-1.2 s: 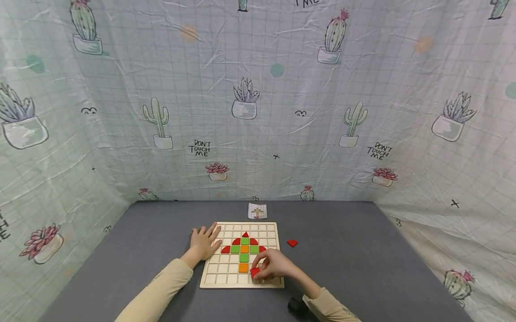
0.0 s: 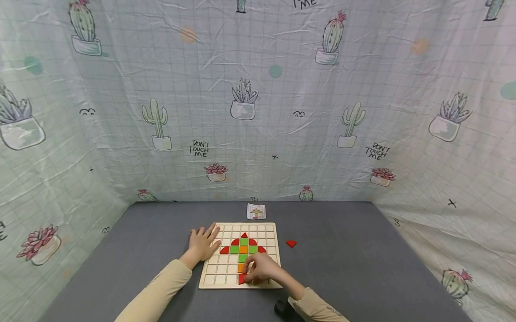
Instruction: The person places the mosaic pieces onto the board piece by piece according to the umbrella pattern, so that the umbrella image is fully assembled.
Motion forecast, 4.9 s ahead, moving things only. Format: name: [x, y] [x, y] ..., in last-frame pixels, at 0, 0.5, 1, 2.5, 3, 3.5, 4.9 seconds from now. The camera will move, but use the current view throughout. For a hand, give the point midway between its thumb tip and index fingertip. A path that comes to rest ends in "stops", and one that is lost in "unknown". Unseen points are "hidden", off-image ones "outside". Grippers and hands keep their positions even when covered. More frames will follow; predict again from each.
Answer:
right hand: [243, 280] [241, 280] [240, 280] [287, 244] [290, 242] [289, 246] [289, 247]

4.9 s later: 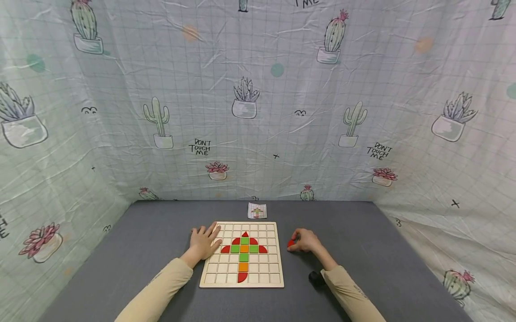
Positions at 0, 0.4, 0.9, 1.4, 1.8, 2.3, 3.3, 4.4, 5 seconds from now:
red quarter-circle mosaic piece: [291, 243] [290, 242] [280, 247] [263, 257] [247, 265] [237, 273] [233, 279] [234, 278] hidden
right hand: [289, 246] [288, 246] [278, 250] [259, 261] [244, 270] [234, 278] stops

